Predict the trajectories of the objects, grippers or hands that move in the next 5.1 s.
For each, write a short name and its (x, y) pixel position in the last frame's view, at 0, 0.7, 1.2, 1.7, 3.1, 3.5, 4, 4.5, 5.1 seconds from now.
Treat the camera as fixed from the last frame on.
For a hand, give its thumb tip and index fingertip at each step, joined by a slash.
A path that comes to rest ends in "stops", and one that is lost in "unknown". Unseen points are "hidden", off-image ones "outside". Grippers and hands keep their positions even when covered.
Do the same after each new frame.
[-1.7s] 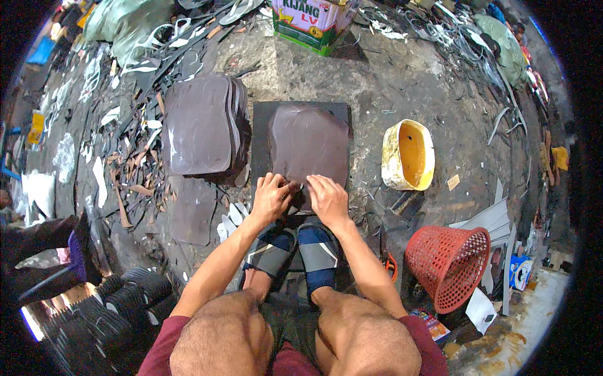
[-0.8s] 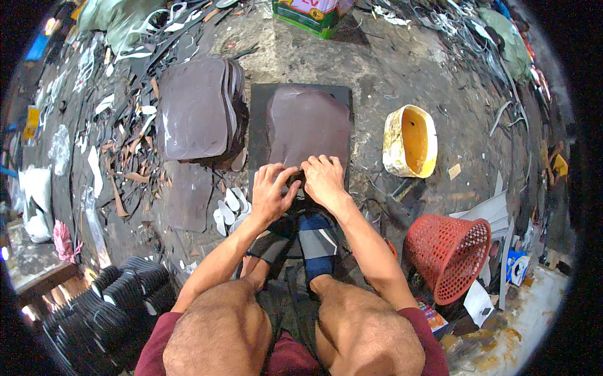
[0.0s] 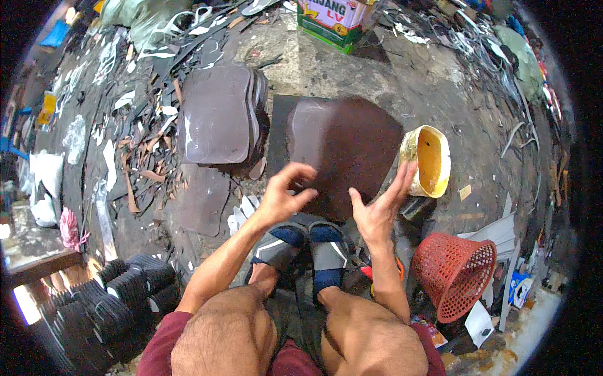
brown leather sheet: (354, 155) (320, 163) (324, 163) (344, 120) (331, 153) (295, 144) (219, 116) stops
brown leather sheet: hidden hidden hidden hidden hidden hidden (322, 147) (319, 149) (307, 271)
small white teardrop piece: hidden hidden (294, 224) (308, 172) hidden hidden hidden hidden hidden
small white teardrop piece: hidden hidden hidden hidden hidden hidden (255, 204) (274, 214) (236, 202)
left hand: (315, 199)/(318, 176) (258, 180)/(250, 171) (288, 232)/(288, 218) (305, 185)/(306, 175) (317, 200)/(313, 180) (264, 153)/(256, 137) (262, 192)/(261, 179) (275, 221)/(272, 210) (245, 201)/(242, 200)
right hand: (359, 189)/(382, 165) (343, 181)/(354, 161) (296, 220)/(297, 202) (350, 166)/(349, 151) (340, 179)/(353, 161) (342, 166)/(342, 144) (311, 191)/(311, 177) (339, 128)/(347, 112) (356, 246)/(363, 239)

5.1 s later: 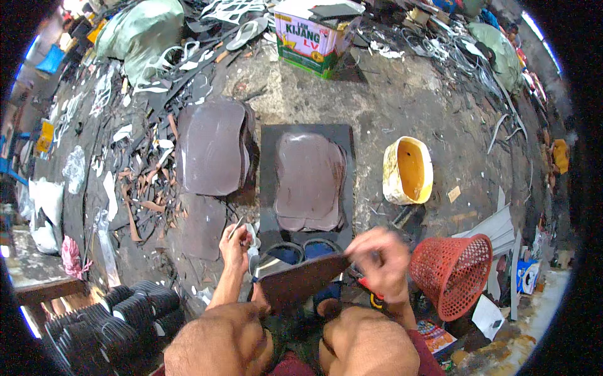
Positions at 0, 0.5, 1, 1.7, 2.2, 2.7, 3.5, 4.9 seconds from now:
brown leather sheet: (301, 280) (316, 201) (320, 197) (320, 173) (315, 170) (321, 172) (355, 150) (321, 169)
small white teardrop piece: (236, 227) (261, 214) (292, 180) hidden hidden hidden hidden hidden
left hand: (244, 225)/(241, 225) (256, 218)/(252, 206) (290, 188)/(287, 183) (300, 218)/(302, 205) (300, 218)/(302, 207) (307, 224)/(306, 211) (248, 245)/(238, 238) (299, 216)/(297, 209)
right hand: (346, 254)/(350, 248) (333, 205)/(337, 180) (318, 242)/(313, 220) (319, 205)/(316, 195) (315, 210)/(312, 197) (316, 215)/(315, 207) (405, 168)/(416, 156) (314, 210)/(311, 198)

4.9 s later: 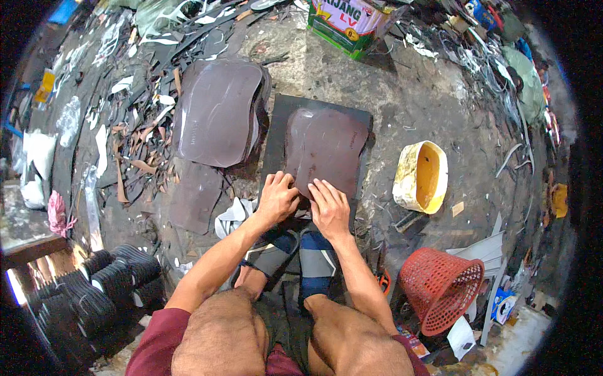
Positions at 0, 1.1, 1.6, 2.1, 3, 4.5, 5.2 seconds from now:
brown leather sheet: (330, 153) (327, 149) (316, 156) (217, 112) stops
brown leather sheet: hidden hidden hidden (323, 158) (326, 230) (326, 157) (322, 167)
small white teardrop piece: hidden hidden hidden (239, 216) (256, 197) hidden hidden
left hand: (299, 199)/(297, 191) (308, 206)/(305, 195) (294, 213)/(295, 193) (252, 221)/(243, 208) (262, 204)/(256, 198) (297, 197)/(300, 189) (301, 212)/(301, 195)
right hand: (316, 196)/(315, 183) (317, 198)/(315, 188) (333, 182)/(335, 169) (278, 110)/(286, 99) (370, 187)/(376, 177) (315, 196)/(315, 182) (327, 153)/(335, 136)

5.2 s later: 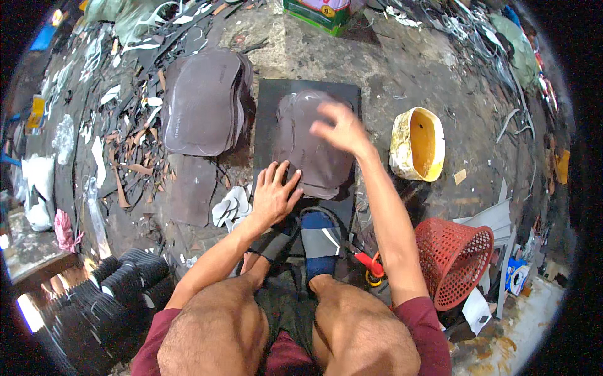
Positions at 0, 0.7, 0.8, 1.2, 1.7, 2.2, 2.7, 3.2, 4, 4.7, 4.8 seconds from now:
brown leather sheet: (316, 143) (357, 110) (323, 142) (321, 144) (341, 106) (324, 128) (325, 129) (323, 129) (318, 158) (204, 94) (204, 94)
small white teardrop piece: hidden (222, 199) (223, 199) (288, 205) (304, 158) (303, 161) (301, 164) hidden hidden hidden hidden
left hand: (299, 190)/(297, 172) (218, 207)/(215, 196) (226, 205)/(222, 193) (282, 210)/(280, 184) (301, 170)/(301, 159) (295, 176)/(297, 165) (299, 180)/(300, 171) (303, 180)/(301, 165) (301, 154)/(313, 148) (195, 169)/(179, 159) (225, 195)/(216, 182)
right hand: (318, 128)/(325, 111) (337, 170)/(340, 165) (297, 214)/(294, 209) (289, 205)/(289, 186) (360, 142)/(357, 129) (314, 170)/(316, 158) (312, 167)/(313, 158) (311, 179)/(313, 168) (326, 164)/(379, 137) (289, 191)/(293, 177) (308, 164)/(308, 161)

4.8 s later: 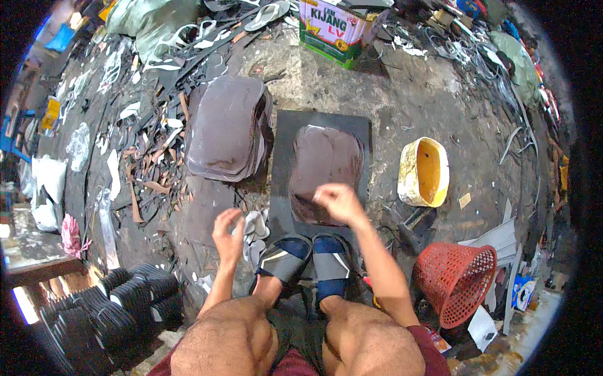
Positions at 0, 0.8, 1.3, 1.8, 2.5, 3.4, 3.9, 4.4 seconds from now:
small white teardrop piece: hidden (242, 245) (265, 240) (253, 228) hidden hidden hidden hidden
bunch of white teardrop pieces: (254, 233) (254, 233) (278, 209) (280, 223) hidden hidden hidden hidden
left hand: (238, 223)/(229, 209) (256, 241)/(249, 233) (260, 248)/(261, 230) (270, 223)/(266, 216) (305, 210)/(304, 204) (309, 209)/(310, 200) (307, 196)/(300, 179) (314, 196)/(320, 185)
right hand: (317, 195)/(318, 193) (277, 245)/(279, 217) (282, 206)/(281, 206) (312, 233)/(314, 216) (316, 210)/(320, 197) (319, 197)/(323, 190) (319, 208)/(322, 199) (339, 197)/(336, 182)

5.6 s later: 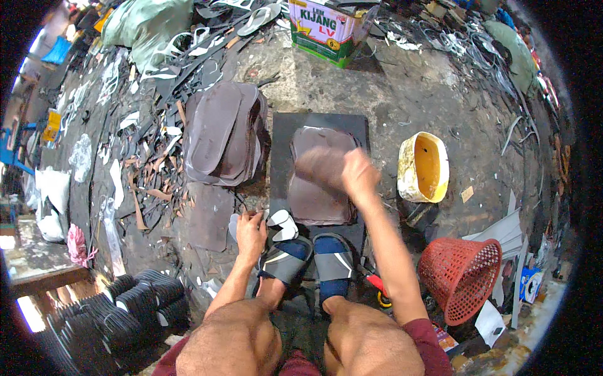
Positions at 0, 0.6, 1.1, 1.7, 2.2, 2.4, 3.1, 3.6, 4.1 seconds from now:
brown leather sheet: (322, 167) (366, 122) (323, 169) (329, 167) (322, 133) (309, 165) (311, 160) (315, 164) (314, 177)
small white teardrop piece: (263, 216) (286, 207) (287, 211) (319, 197) (323, 191) hidden hidden hidden hidden
left hand: (264, 222)/(261, 214) (286, 210)/(284, 204) (290, 217)/(287, 214) (315, 207)/(313, 199) (317, 206)/(319, 195) (307, 214)/(310, 197) (313, 214)/(313, 203) (297, 187)/(280, 174) (297, 202)/(286, 186)
right hand: (349, 159)/(352, 162) (399, 118)/(398, 119) (313, 219)/(313, 208) (339, 216)/(338, 203) (343, 177)/(337, 174) (323, 213)/(320, 197) (323, 203)/(323, 194) (323, 211)/(324, 190) (336, 195)/(337, 173)

